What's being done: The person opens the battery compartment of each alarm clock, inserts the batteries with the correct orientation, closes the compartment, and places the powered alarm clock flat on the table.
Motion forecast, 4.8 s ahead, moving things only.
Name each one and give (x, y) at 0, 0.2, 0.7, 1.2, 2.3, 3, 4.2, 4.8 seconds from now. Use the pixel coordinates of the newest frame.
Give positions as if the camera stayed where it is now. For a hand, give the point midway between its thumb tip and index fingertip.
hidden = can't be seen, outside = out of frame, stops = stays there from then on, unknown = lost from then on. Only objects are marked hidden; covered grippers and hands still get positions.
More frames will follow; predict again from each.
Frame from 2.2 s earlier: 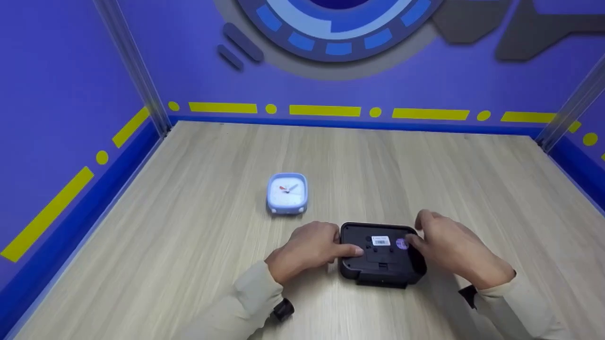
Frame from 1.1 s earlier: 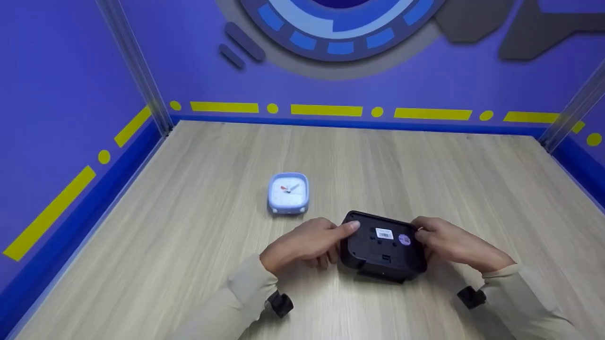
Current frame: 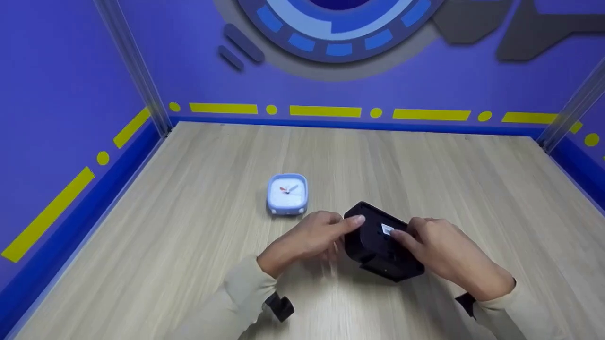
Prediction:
left hand: (355, 233) (356, 233) (360, 234) (364, 233) (368, 231) (366, 231) (365, 243) (364, 250)
right hand: (405, 241) (403, 241) (404, 240) (402, 238) (390, 228) (391, 225) (397, 225) (412, 224)

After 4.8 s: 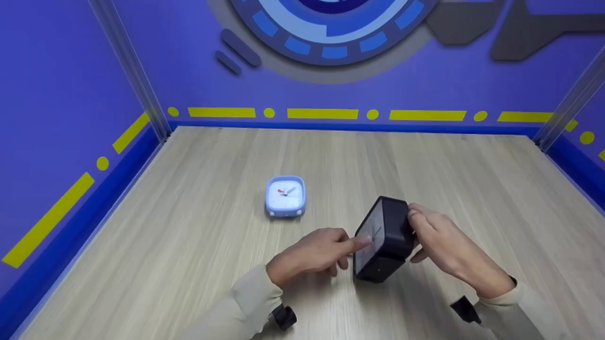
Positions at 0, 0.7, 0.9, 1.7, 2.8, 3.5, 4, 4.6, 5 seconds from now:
black rectangular alarm clock: (384, 240) (389, 239) (391, 239) (388, 243) (382, 252) (379, 254) (378, 255) (374, 241) (372, 228)
left hand: (362, 250) (363, 259) (362, 260) (360, 263) (353, 257) (350, 257) (342, 259) (345, 248) (342, 231)
right hand: (408, 223) (423, 210) (425, 213) (422, 223) (421, 245) (418, 251) (421, 256) (416, 244) (412, 233)

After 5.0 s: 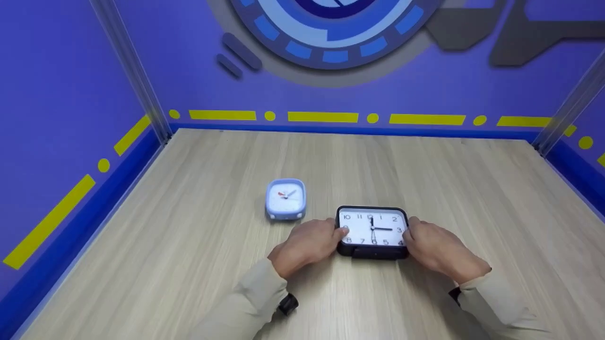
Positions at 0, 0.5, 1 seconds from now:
black rectangular alarm clock: (372, 231) (370, 213) (369, 206)
left hand: (342, 234) (341, 217) (341, 210)
right hand: (412, 236) (407, 216) (405, 208)

